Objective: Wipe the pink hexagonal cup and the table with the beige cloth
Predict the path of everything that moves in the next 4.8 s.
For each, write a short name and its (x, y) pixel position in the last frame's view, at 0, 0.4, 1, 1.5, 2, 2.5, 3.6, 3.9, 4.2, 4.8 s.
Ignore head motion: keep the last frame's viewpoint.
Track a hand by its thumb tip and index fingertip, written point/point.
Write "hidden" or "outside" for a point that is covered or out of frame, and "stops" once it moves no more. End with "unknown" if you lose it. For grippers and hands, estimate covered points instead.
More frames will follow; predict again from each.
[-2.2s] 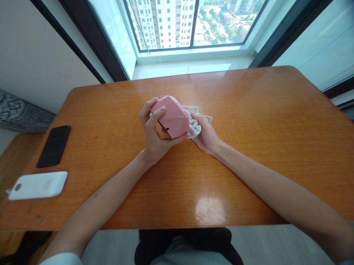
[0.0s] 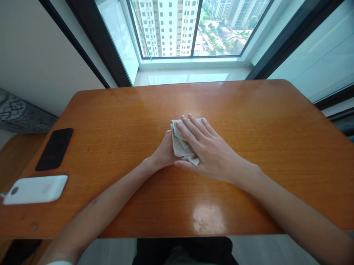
pink hexagonal cup: (189, 143) (188, 147) (185, 148) hidden hidden hidden hidden (186, 142) (191, 135) (192, 135)
beige cloth: (184, 141) (183, 126) (182, 127) (181, 127) (185, 133) (181, 136) (180, 137) (182, 120) (197, 117) (227, 112)
left hand: (195, 154)/(193, 132) (198, 156)/(188, 127) (196, 155)/(189, 124) (195, 151)/(190, 126) (195, 147)/(190, 128) (192, 141)/(187, 125) (194, 145)/(189, 127) (198, 152)/(186, 124) stops
right hand: (175, 161)/(174, 125) (181, 125)/(179, 113) (182, 130)/(181, 114) (181, 135)/(182, 117) (181, 145)/(179, 122) (178, 146)/(176, 124) (182, 145)/(173, 124) (182, 118)/(180, 112) unknown

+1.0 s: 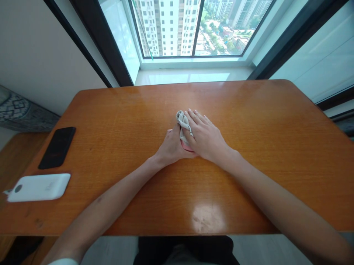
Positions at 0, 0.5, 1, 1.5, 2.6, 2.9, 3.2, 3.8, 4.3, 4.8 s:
pink hexagonal cup: (188, 147) hidden hidden hidden hidden (188, 141) (194, 134) stops
beige cloth: (185, 126) (184, 127) (187, 132) (184, 135) (183, 136) (185, 119) (200, 117) (230, 112) (230, 125) (235, 118)
left hand: (199, 154)/(192, 123) (198, 151)/(192, 125) (198, 146)/(193, 127) (195, 140)/(190, 124) (196, 145)/(191, 126) (201, 151)/(189, 123) stops
right hand: (185, 129)/(184, 113) (184, 134)/(184, 116) (184, 144)/(182, 122) (181, 145)/(179, 123) (184, 144)/(176, 123) (185, 117)/(182, 111) unknown

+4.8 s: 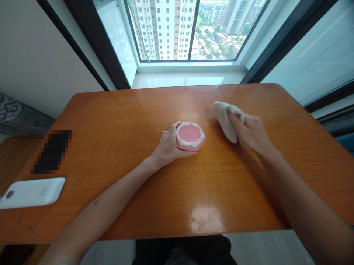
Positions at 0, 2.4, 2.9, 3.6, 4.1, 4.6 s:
pink hexagonal cup: (190, 136) hidden (186, 126) (186, 132) (190, 136) hidden
beige cloth: (228, 120) (183, 146) (184, 148) (201, 142) (208, 122) (181, 138)
right hand: (230, 113)/(226, 122) (199, 157)/(185, 152) (196, 173)/(184, 156) (204, 144)/(194, 137) (207, 142)/(205, 111) (202, 153)/(179, 132)

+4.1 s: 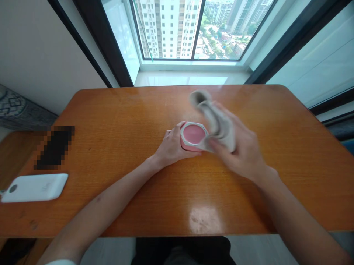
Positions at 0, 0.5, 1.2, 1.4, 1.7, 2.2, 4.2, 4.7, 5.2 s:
pink hexagonal cup: (194, 136) hidden hidden hidden hidden hidden hidden (187, 141) (190, 135)
beige cloth: (215, 122) (185, 138) (182, 132) (181, 133) (183, 128) (182, 135) (180, 135) (187, 124) (206, 110)
right hand: (213, 143)/(213, 110) (206, 153)/(184, 132) (185, 145)/(179, 123) (186, 142)/(180, 122) (187, 139)/(179, 120) (188, 139)/(180, 124) (191, 138)/(179, 126) (195, 132)/(184, 120) (204, 114)/(211, 127)

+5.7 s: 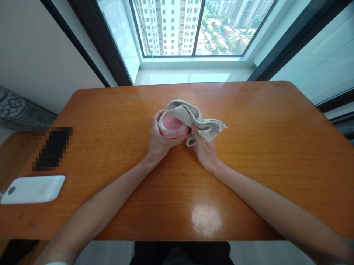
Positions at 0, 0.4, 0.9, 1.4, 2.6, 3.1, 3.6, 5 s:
pink hexagonal cup: (174, 125) (175, 125) (179, 128) (192, 138) hidden hidden (185, 165) hidden
beige cloth: (196, 121) (198, 119) (204, 118) (209, 116) (191, 136) (185, 139) (185, 141) (180, 133)
left hand: (191, 138)/(166, 112) (192, 142)/(167, 112) (193, 145)/(167, 112) (198, 163)/(183, 118) unknown
right hand: (193, 124)/(189, 123) (197, 121)/(192, 123) (200, 124)/(193, 124) (207, 117)/(199, 120) (183, 135)/(185, 145) (179, 146)/(179, 145) (183, 147)/(183, 148) (167, 146)/(165, 126)

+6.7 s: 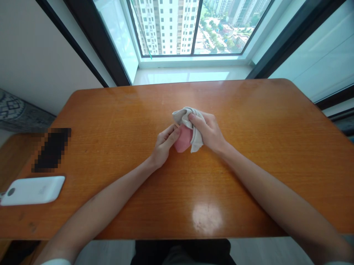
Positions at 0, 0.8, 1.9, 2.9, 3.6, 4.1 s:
pink hexagonal cup: (184, 138) (179, 147) (182, 148) (183, 145) (185, 141) (190, 143)
beige cloth: (190, 124) (185, 134) (187, 136) (192, 137) (199, 134) (201, 131)
left hand: (180, 130)/(178, 139) (178, 131)/(179, 143) (180, 133)/(182, 141) (181, 131)/(186, 132) (179, 130)/(179, 137) (184, 131)/(187, 137)
right hand: (188, 114)/(191, 128) (178, 129)/(186, 137) (179, 127)/(189, 138) (184, 124)/(194, 137) (190, 118)/(196, 133) (193, 113)/(199, 130)

